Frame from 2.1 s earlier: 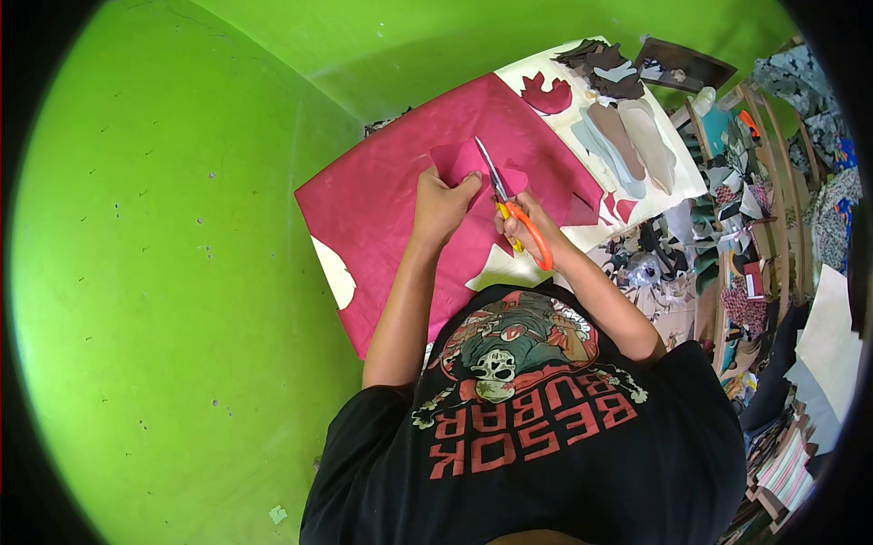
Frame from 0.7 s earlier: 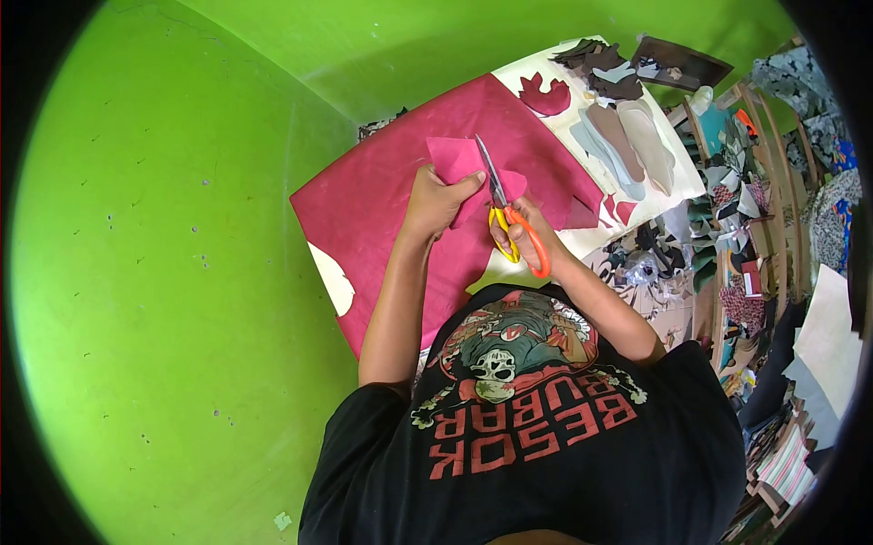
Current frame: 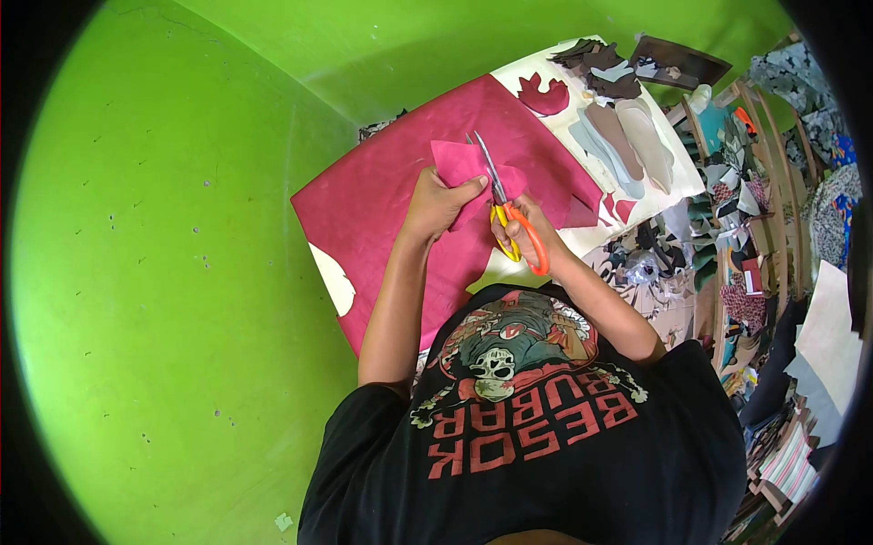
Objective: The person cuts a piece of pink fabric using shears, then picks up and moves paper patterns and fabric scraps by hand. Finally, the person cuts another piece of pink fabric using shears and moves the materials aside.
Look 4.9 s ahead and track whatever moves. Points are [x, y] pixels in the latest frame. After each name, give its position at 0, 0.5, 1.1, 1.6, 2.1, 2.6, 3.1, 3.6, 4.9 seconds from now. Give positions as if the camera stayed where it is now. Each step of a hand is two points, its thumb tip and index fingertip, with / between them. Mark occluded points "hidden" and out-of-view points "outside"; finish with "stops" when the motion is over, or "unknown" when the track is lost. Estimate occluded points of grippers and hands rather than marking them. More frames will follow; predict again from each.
small pink fabric piece: [468, 166] [461, 164] [469, 168] [470, 175] [472, 172] [466, 171] [463, 173] [469, 174] [476, 187]
left hand: [484, 179]/[483, 174] [469, 171]/[450, 149] [482, 178]/[448, 136] [477, 192]/[451, 149] [485, 187]/[459, 145] [476, 179]/[463, 147] [472, 183]/[470, 185] stops

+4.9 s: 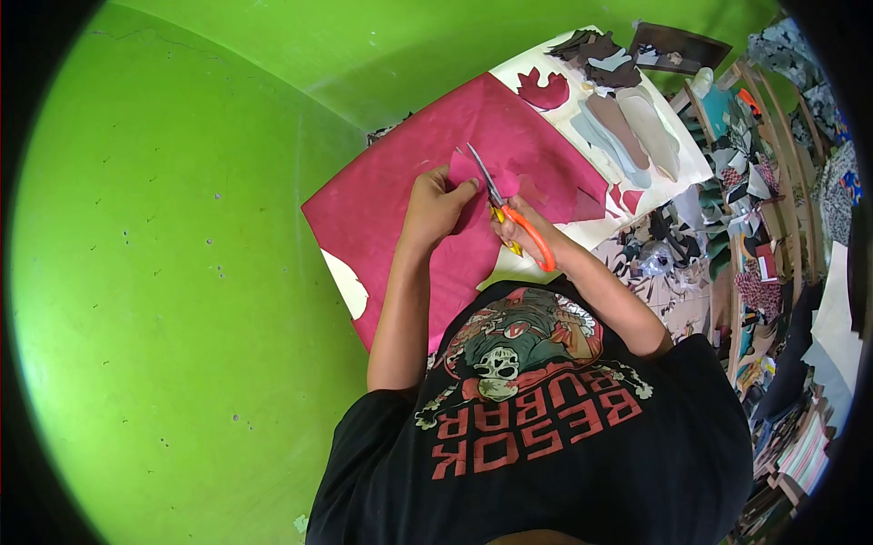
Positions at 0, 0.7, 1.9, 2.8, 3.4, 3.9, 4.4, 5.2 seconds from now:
small pink fabric piece: [473, 185] [472, 200] [474, 201] [470, 204] [469, 203] [471, 206] [469, 213] [467, 215]

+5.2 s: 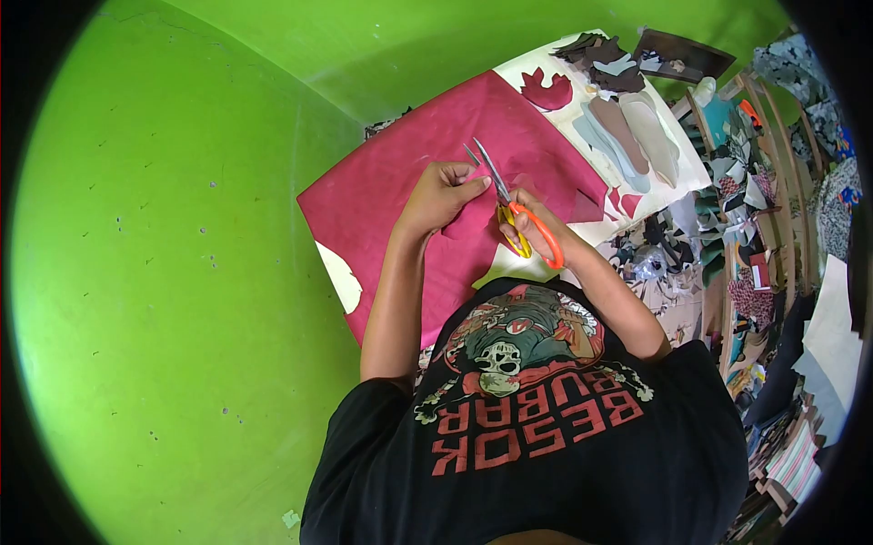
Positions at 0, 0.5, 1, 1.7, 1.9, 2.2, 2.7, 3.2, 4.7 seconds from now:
shears with orange and yellow handles: [507, 202] [506, 200] [505, 203] [532, 207] [541, 208] [549, 210] [544, 194] [544, 177] [546, 208]
small pink fabric piece: [471, 211] [469, 211] [465, 217] [488, 213] [495, 213] [504, 213] [510, 206] [504, 186] [457, 182]
left hand: [488, 181]/[490, 188] [490, 181]/[492, 189] [488, 189]/[490, 194] [508, 181]/[513, 187] [517, 183]/[521, 193] [519, 184]/[521, 197] [519, 192]/[515, 178] [503, 198]/[499, 177] [450, 168]/[451, 154]
right hand: [511, 216]/[508, 217] [517, 214]/[507, 215] [509, 212]/[506, 218] [544, 216]/[531, 221] [553, 217]/[537, 219] [563, 219]/[543, 220] [544, 204]/[535, 203] [540, 182]/[532, 189] [539, 228]/[538, 231]

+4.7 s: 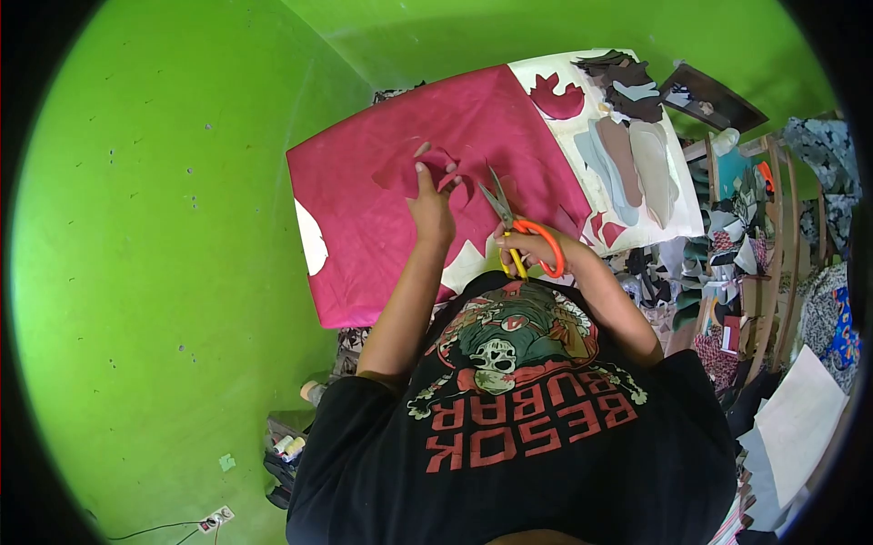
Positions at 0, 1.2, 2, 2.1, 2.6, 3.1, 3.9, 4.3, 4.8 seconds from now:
shears with orange and yellow handles: [511, 222] [504, 197] [511, 205] [511, 206] [498, 208] [465, 212] [440, 227] [453, 221] [478, 219]
small pink fabric piece: [427, 176] [444, 161] [450, 171] [448, 172] [432, 173] [399, 169] [400, 176] [402, 165] [427, 166]
left hand: [422, 161]/[429, 146] [477, 165]/[467, 161] [494, 178]/[488, 179] [493, 178]/[487, 180] [479, 179]/[471, 177] [446, 178]/[439, 176] [425, 196]/[406, 171] [432, 191]/[407, 170] [455, 191]/[429, 166]
right hand: [498, 240]/[498, 242] [483, 224]/[493, 204] [491, 229]/[501, 204] [492, 229]/[502, 205] [480, 234]/[493, 209] [446, 231]/[460, 218] [420, 244]/[443, 233] [438, 241]/[459, 220] [478, 239]/[481, 221]

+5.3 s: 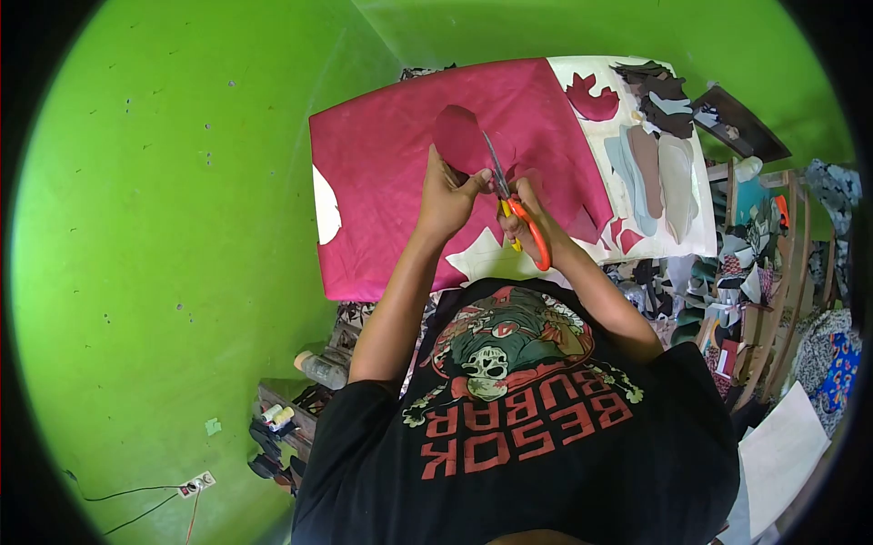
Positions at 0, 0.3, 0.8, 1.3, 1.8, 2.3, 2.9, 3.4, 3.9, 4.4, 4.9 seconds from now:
shears with orange and yellow handles: [506, 196] [495, 196] [486, 204] [495, 211] [495, 212] [490, 218] stops
small pink fabric piece: [461, 139] [449, 138] [437, 148] [448, 152] [455, 154] [458, 153] [457, 154] [455, 149] [458, 161] [456, 166] [469, 164]
left hand: [487, 171]/[464, 139] [476, 170]/[456, 137] [471, 179]/[445, 145] [474, 182]/[440, 152] [467, 183]/[447, 162] [470, 188]/[438, 157] [467, 191]/[437, 160] [466, 188]/[470, 189] [463, 197]/[468, 202] [467, 200]/[468, 208] [469, 202]/[463, 214]
right hand: [506, 220]/[505, 202] [497, 224]/[496, 204] [482, 230]/[489, 207] [480, 238]/[497, 212] [483, 237]/[494, 209] [482, 246]/[490, 221] [475, 251]/[488, 218] [480, 251]/[490, 220] [482, 245]/[485, 222] [496, 247]/[482, 229] [490, 246]/[483, 221]

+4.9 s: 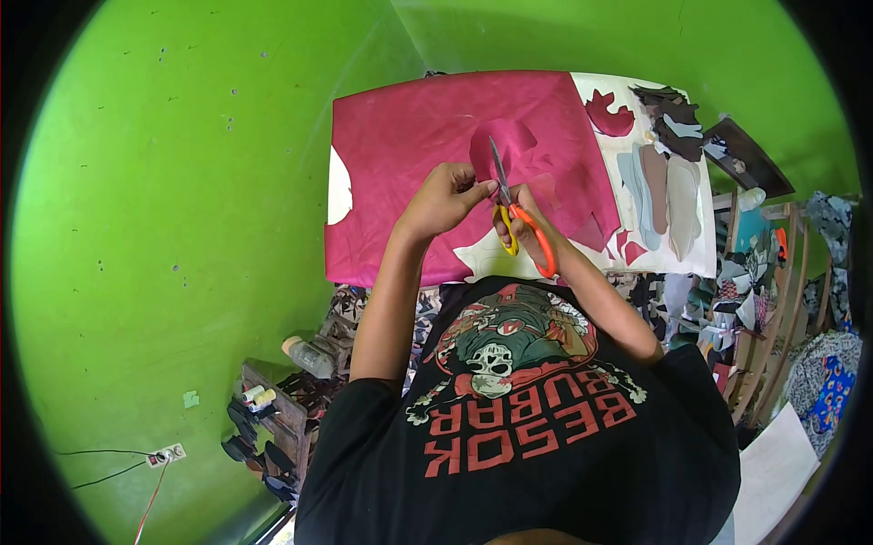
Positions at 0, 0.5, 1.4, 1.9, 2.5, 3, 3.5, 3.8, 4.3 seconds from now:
left hand: [493, 183]/[485, 196] [478, 161]/[479, 184] [484, 167]/[476, 191] [479, 163]/[477, 186] [478, 162]/[482, 190] [480, 167]/[480, 192] [469, 160]/[469, 180] [471, 163]/[466, 184] [468, 160]/[463, 187]
right hand: [512, 223]/[503, 205] [507, 222]/[500, 204] [511, 218]/[502, 206] [498, 222]/[497, 204] [500, 228]/[497, 203] [496, 223]/[498, 200] [495, 231]/[495, 199] [493, 222]/[499, 207] [491, 236]/[500, 211]

